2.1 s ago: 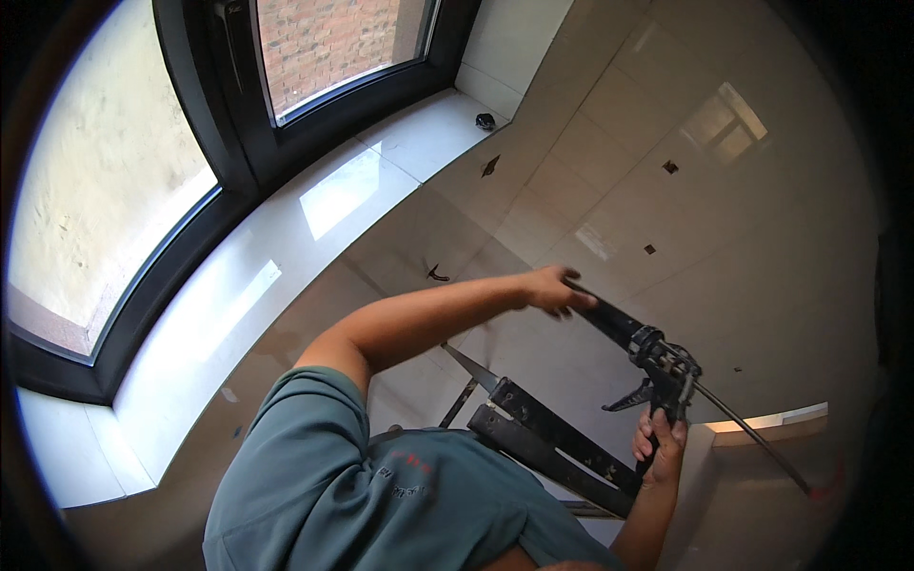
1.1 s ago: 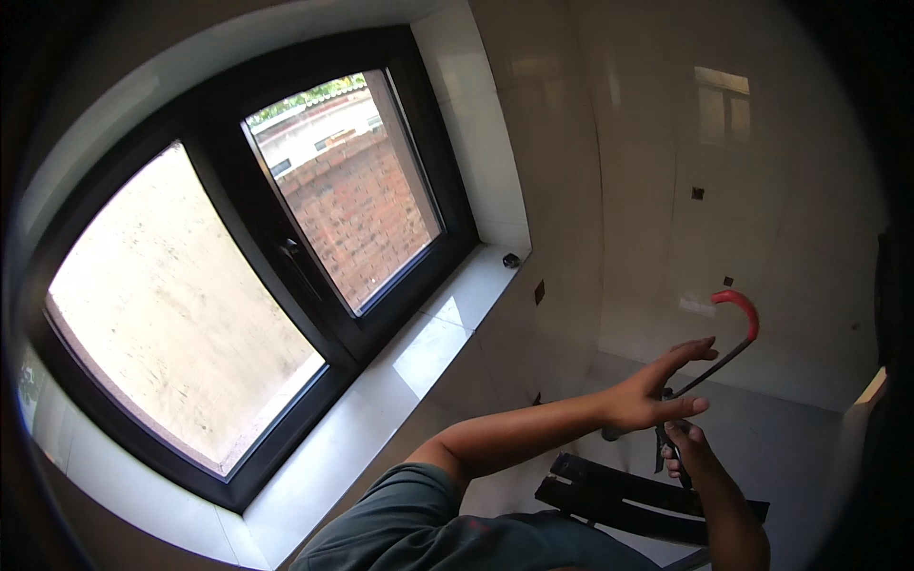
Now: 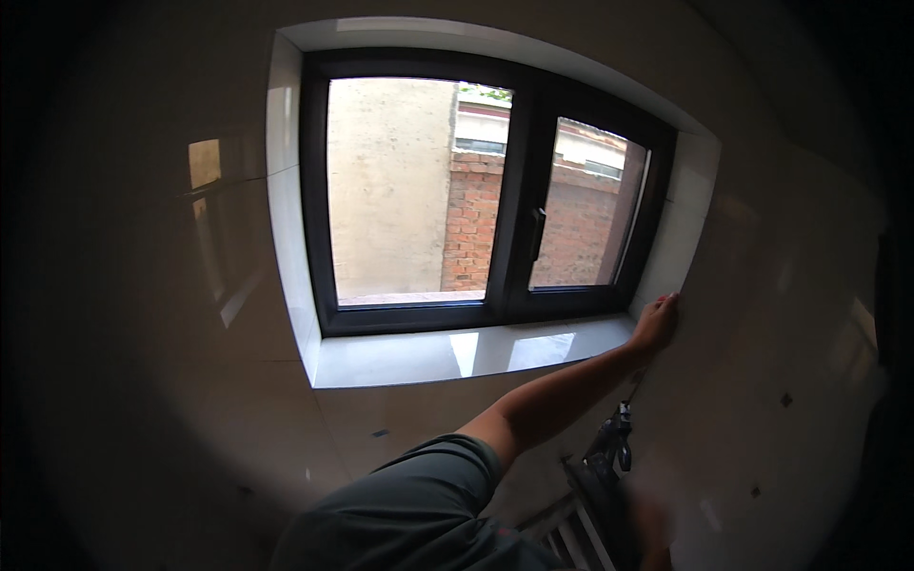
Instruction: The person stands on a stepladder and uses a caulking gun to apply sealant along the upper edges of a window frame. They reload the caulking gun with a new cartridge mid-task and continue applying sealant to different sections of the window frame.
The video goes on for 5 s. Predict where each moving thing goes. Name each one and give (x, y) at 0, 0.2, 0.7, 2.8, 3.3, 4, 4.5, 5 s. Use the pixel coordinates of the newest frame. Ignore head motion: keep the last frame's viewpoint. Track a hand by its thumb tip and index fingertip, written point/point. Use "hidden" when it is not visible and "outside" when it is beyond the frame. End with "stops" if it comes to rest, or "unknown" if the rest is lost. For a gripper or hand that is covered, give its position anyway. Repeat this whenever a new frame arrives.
black caulking gun with red hook: (618, 425) (579, 412) (480, 453) outside outside outside hidden hidden
left hand: (673, 292)/(670, 316) (638, 299)/(625, 323) (544, 377)/(522, 402) (340, 566)/outside outside outside unknown
right hand: (638, 499)/(640, 501) (631, 504)/(634, 504) (624, 499)/(630, 509) (629, 530)/(646, 506) (593, 514)/(600, 490) outside outside unknown

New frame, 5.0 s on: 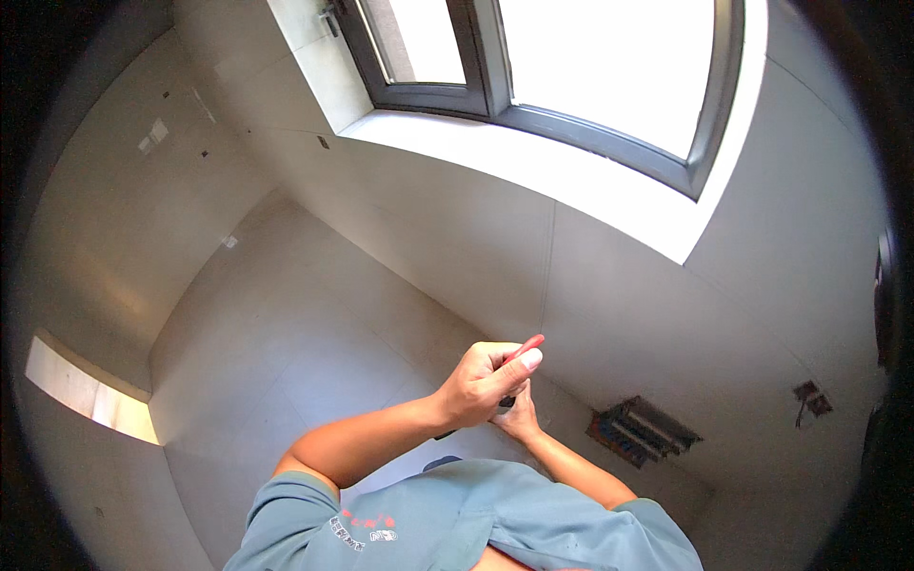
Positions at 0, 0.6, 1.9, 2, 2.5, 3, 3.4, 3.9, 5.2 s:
black caulking gun with red hook: (506, 400) (580, 382) (572, 491) (573, 492) (571, 481) (582, 465) (584, 466) hidden (541, 347)
left hand: (533, 357)/(516, 387) (535, 269)/(556, 237) (644, 219)/(660, 212) (644, 204)/(652, 197) (630, 201)/(630, 194) (627, 200)/(625, 193) (482, 199)/(485, 200) (370, 325)/(362, 327) (408, 276)/(414, 276)
right hand: (478, 415)/(507, 370) (568, 377)/(589, 369) (540, 491)/(558, 494) (541, 490)/(558, 492) (547, 486)/(562, 487) (562, 475)/(575, 474) (567, 469)/(578, 467) (579, 457)/(588, 453) (526, 347)/(538, 336)

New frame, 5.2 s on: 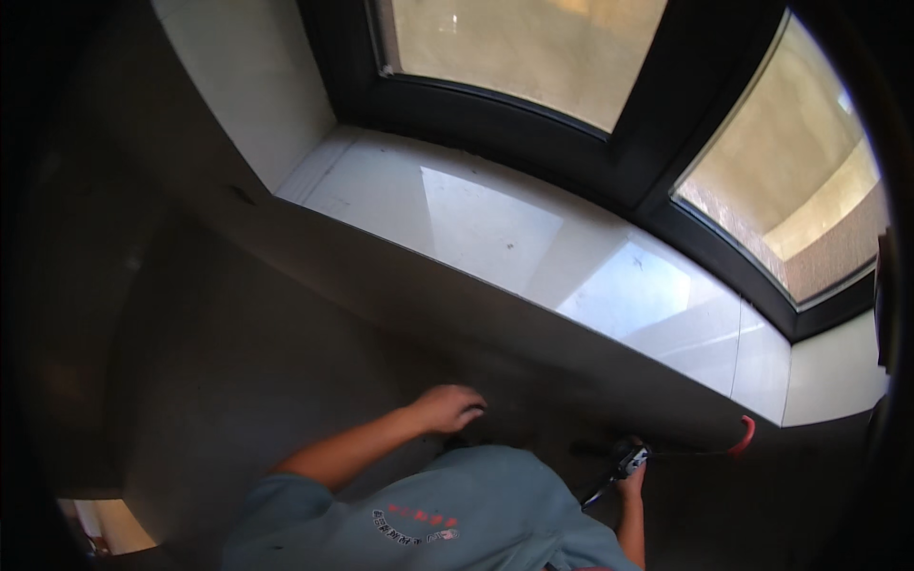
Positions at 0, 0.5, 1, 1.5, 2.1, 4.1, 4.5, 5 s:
black caulking gun with red hook: (630, 457) (574, 394) (560, 406) (556, 390) (573, 378) (539, 452) stops
left hand: (480, 415)/(483, 408) (596, 449)/(581, 449) (547, 430)/(529, 412) (540, 419)/(522, 409) (547, 414)/(543, 408) unknown
right hand: (613, 457)/(623, 443) (556, 404)/(562, 387) (536, 395)/(547, 374) (541, 387)/(551, 373) (559, 395)/(562, 396) unknown

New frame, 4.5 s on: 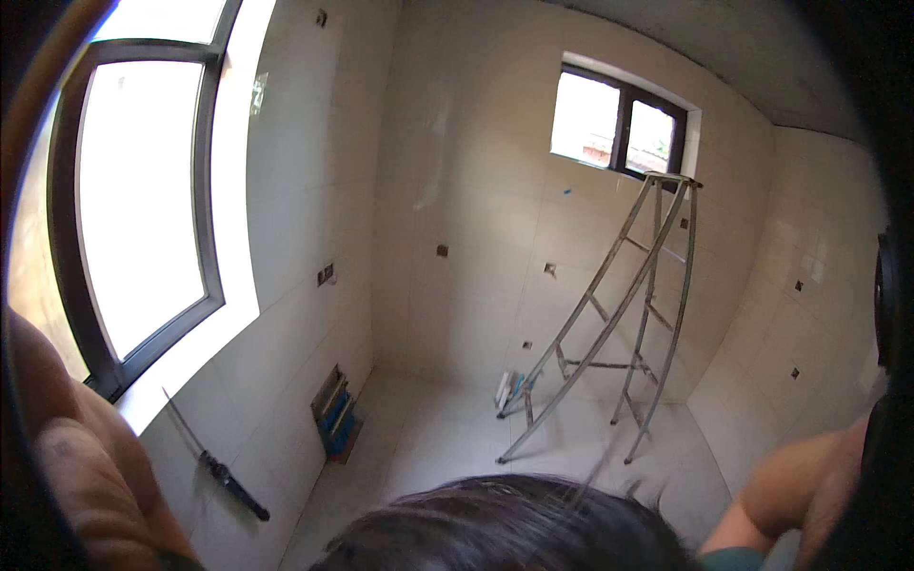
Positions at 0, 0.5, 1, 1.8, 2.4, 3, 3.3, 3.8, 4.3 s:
metal stepladder: (626, 314) (626, 314) (626, 314) (626, 314) (632, 271) (639, 244) (618, 241) (590, 232) (511, 233)
left hand: (271, 411)/(271, 323) (578, 429)/(598, 347) (621, 355)/(634, 290) (645, 285)/(647, 245) (587, 346)/(578, 342) (587, 329)/(583, 337) (594, 325)/(589, 329) (603, 337)/(587, 339) (616, 387)/(594, 395)
right hand: (681, 491)/(673, 472) (779, 470)/(781, 457) (772, 447)/(774, 437) (784, 349)/(788, 340) (696, 361)/(695, 359) (668, 329)/(664, 332) (652, 320)/(650, 324) (643, 319)/(644, 324) (602, 320)/(602, 325)

